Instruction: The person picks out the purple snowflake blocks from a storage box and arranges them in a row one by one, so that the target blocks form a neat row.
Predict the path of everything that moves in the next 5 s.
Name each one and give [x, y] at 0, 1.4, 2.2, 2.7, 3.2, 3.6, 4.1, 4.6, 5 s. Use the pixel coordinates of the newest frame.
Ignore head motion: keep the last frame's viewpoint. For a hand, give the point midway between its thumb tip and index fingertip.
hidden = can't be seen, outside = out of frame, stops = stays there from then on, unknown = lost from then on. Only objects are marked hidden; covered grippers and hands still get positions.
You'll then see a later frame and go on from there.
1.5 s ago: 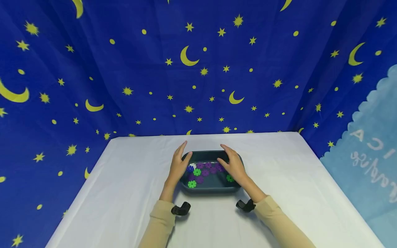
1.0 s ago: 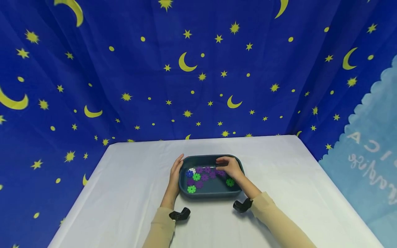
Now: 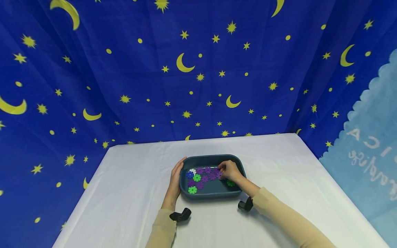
purple snowflake block: [220, 174] [230, 160] [246, 163] [247, 167] stops
right hand: [219, 174] [231, 156] [247, 158] [247, 163] [247, 162] [248, 157] [238, 151] [220, 157] [216, 165]

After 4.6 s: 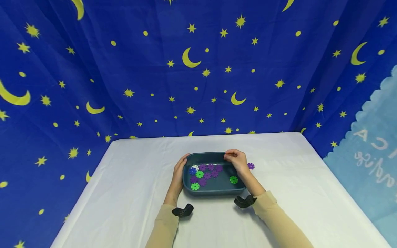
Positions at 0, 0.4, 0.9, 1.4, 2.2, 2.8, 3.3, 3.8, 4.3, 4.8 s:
purple snowflake block: [219, 168] [219, 168] [220, 169] [221, 169] [218, 167] [230, 160] [246, 157] [256, 161] [257, 164] [258, 165]
right hand: [223, 154] [219, 163] [219, 169] [218, 172] [218, 164] [230, 157] [247, 155] [257, 159] [259, 162] [259, 163]

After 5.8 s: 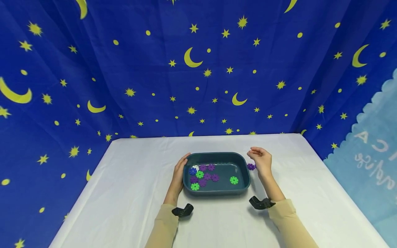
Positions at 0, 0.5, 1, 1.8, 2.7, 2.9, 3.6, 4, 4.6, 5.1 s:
purple snowflake block: [215, 178] [215, 178] [215, 178] [215, 178] [214, 172] [215, 170] [226, 159] [236, 156] [256, 156] [264, 160]
right hand: [248, 151] [228, 154] [217, 162] [213, 176] [215, 171] [216, 168] [227, 156] [239, 153] [257, 152] [266, 156]

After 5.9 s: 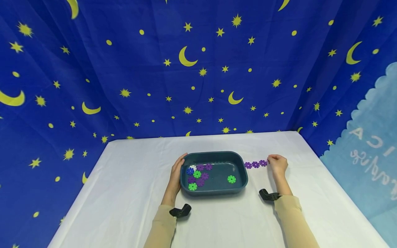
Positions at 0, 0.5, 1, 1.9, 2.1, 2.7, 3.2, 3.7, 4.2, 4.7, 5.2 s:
purple snowflake block: [208, 167] [208, 167] [208, 167] [208, 167] [208, 167] [208, 167] [208, 168] [206, 170] [206, 168] [209, 164] [219, 162]
right hand: [268, 158] [266, 153] [252, 147] [218, 151] [213, 153] [208, 161] [206, 168] [206, 170] [206, 165] [209, 160] [220, 158]

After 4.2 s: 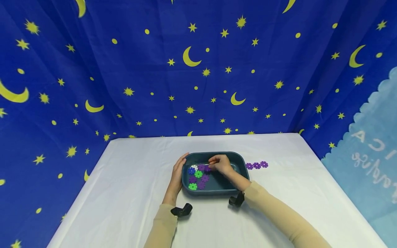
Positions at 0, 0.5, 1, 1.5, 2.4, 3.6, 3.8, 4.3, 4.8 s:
purple snowflake block: [208, 168] [211, 164] [221, 162] [236, 155] [269, 159] [272, 164] stops
right hand: [207, 165] [211, 160] [222, 158] [238, 152] [270, 155] [269, 154] [265, 151] [253, 148] [231, 150]

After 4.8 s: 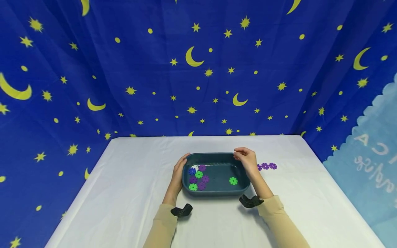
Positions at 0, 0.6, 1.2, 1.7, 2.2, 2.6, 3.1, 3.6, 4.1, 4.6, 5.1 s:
purple snowflake block: [205, 179] [205, 179] [205, 179] [206, 178] [207, 178] [209, 171] [230, 158] [254, 152] [274, 156] [280, 162] [280, 164]
right hand: [233, 151] [207, 166] [205, 177] [204, 179] [206, 174] [210, 166] [231, 154] [256, 149] [276, 153] [282, 159] [285, 162]

